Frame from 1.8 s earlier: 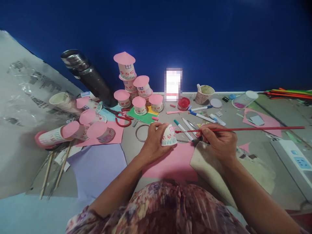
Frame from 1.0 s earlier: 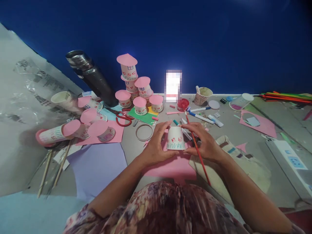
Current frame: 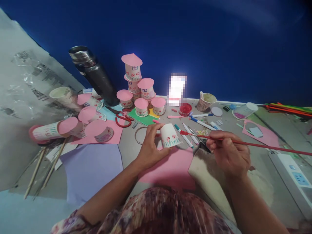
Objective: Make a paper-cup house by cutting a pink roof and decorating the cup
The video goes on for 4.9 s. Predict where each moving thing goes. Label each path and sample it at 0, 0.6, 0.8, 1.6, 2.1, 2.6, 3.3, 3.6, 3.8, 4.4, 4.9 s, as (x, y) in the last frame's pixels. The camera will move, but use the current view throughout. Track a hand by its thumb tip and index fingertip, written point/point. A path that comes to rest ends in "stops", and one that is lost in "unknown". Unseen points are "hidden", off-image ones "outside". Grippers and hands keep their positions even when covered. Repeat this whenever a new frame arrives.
long red paintbrush: (246, 144) (244, 141) (244, 140) (246, 138) (247, 138) (249, 137) (245, 132) (241, 131) (240, 131) (234, 131) (225, 134)
left hand: (169, 147)/(167, 127) (174, 148)/(169, 127) (173, 149)/(170, 128) (172, 150)/(169, 128) (172, 150)/(169, 128) (171, 150)/(169, 128) (172, 149)/(168, 127) (173, 147)/(169, 126) (172, 146)/(169, 126) (177, 154)/(174, 127) (178, 154)/(173, 128)
right hand: (225, 139)/(213, 137) (215, 138)/(206, 140) (215, 137)/(206, 139) (213, 135)/(205, 139) (216, 135)/(208, 138) (219, 133)/(210, 136) (227, 129)/(216, 133) (223, 129)/(214, 133) (222, 128)/(213, 133) (214, 129)/(206, 133) (204, 133)/(198, 137)

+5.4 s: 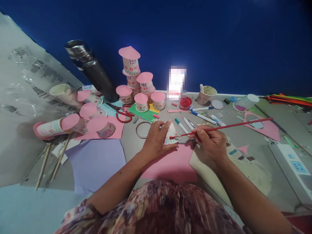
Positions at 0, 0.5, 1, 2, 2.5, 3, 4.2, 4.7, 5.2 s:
long red paintbrush: (221, 127) (225, 128) (231, 127) (232, 126) (229, 127) (246, 126) (244, 137) (244, 131) (243, 130)
left hand: (179, 146)/(173, 121) (178, 146)/(173, 121) (178, 145)/(173, 122) (178, 145)/(173, 123) (178, 146)/(174, 123) (177, 144)/(173, 121) (176, 142)/(170, 120) (173, 141)/(170, 120) (173, 142)/(171, 121)
right hand: (197, 129)/(191, 133) (200, 129)/(193, 132) (202, 128)/(196, 131) (203, 127)/(197, 130) (200, 129)/(194, 131) (213, 123)/(205, 125) (218, 125)/(207, 121) (222, 129)/(211, 132) (219, 127)/(209, 131)

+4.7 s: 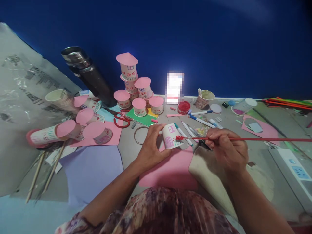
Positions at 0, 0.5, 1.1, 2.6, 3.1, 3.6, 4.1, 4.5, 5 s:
long red paintbrush: (244, 139) (244, 137) (244, 136) (248, 136) (247, 136) (247, 137) (253, 137) (245, 123) (246, 111)
right hand: (221, 136)/(211, 139) (219, 133)/(208, 137) (217, 133)/(207, 137) (218, 132)/(208, 136) (217, 132)/(207, 138) (215, 134)/(205, 139) (227, 129)/(214, 133) (228, 117)/(214, 122) (237, 98)/(224, 107)

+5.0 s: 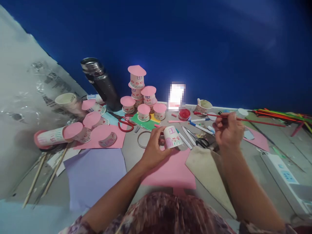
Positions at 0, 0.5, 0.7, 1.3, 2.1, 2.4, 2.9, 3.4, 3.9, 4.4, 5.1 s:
decorated white paper cup: (172, 137) (174, 139) (175, 139) (177, 141) (173, 139) (171, 136) (172, 135) (162, 130) (161, 130) (168, 132) (168, 133)
long red paintbrush: (239, 119) (256, 94) (271, 84) (209, 95) (193, 88) stops
white marker with purple end: (189, 136) (189, 136) (189, 136) (189, 136) (189, 136) (189, 136) (189, 136) (194, 131) (192, 126) (192, 129) (193, 125)
left hand: (172, 149)/(168, 128) (177, 149)/(170, 131) (179, 149)/(171, 132) (182, 150)/(172, 133) (174, 148)/(168, 130) (172, 144)/(164, 128) (174, 146)/(164, 128) (153, 130)/(166, 132) (153, 130)/(163, 130) (166, 138)/(161, 126) (165, 141)/(163, 126)
right hand: (232, 108)/(221, 116) (235, 83)/(223, 90) (232, 81)/(222, 91) (193, 101)/(192, 109) (191, 97)/(191, 94) (195, 126)/(195, 129) (190, 137)/(189, 134) (194, 131)/(187, 127) (191, 133)/(186, 129) (191, 137)/(183, 135) (190, 135)/(184, 134)

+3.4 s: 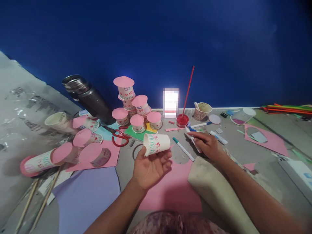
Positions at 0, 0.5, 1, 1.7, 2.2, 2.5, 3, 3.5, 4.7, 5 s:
decorated white paper cup: (156, 144) (156, 143) (163, 145) (165, 146) (165, 146) (165, 146) (165, 146) (165, 146) (170, 156) (170, 156)
white marker with teal ends: (184, 149) (184, 149) (184, 149) (184, 149) (184, 149) (184, 149) (184, 149) (183, 148) (181, 159) (180, 177)
white marker with purple end: (193, 142) (190, 138) (189, 142) (187, 139) stops
left hand: (147, 145)/(162, 145) (147, 144)/(159, 143) (161, 154)/(157, 137) (163, 154)/(158, 138) (163, 154)/(158, 138) (164, 155)/(158, 138) (166, 156)/(158, 138) (166, 154)/(158, 138) (172, 168)/(173, 154) (163, 180)/(163, 181)
right hand: (195, 139)/(187, 135) (192, 142)/(186, 138) (193, 145)/(183, 143) (191, 143)/(185, 142) (188, 143)/(186, 142) (188, 143)/(187, 142) (188, 144)/(187, 140) (184, 146)/(187, 144) (187, 160)/(180, 158) (192, 178)/(202, 185)

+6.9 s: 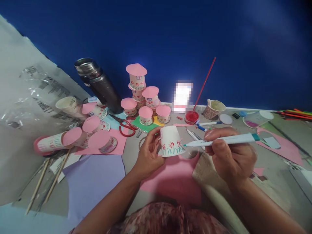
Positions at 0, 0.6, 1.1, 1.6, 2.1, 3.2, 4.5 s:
decorated white paper cup: (172, 141) (175, 145) (175, 146) (175, 146) (175, 143) (177, 144) (176, 156)
white marker with teal ends: (222, 140) (213, 149) (210, 148) (210, 148) (217, 141) (218, 142) (181, 137)
left hand: (170, 151)/(162, 129) (166, 157)/(167, 132) (167, 158)/(168, 132) (166, 158)/(169, 132) (173, 156)/(166, 131) (176, 157)/(167, 130) (166, 161)/(173, 133)
right hand: (214, 141)/(202, 141) (199, 151)/(193, 149) (197, 147)/(194, 151) (197, 146)/(194, 151) (207, 139)/(203, 143) (209, 141)/(203, 142) (175, 166)/(174, 132)

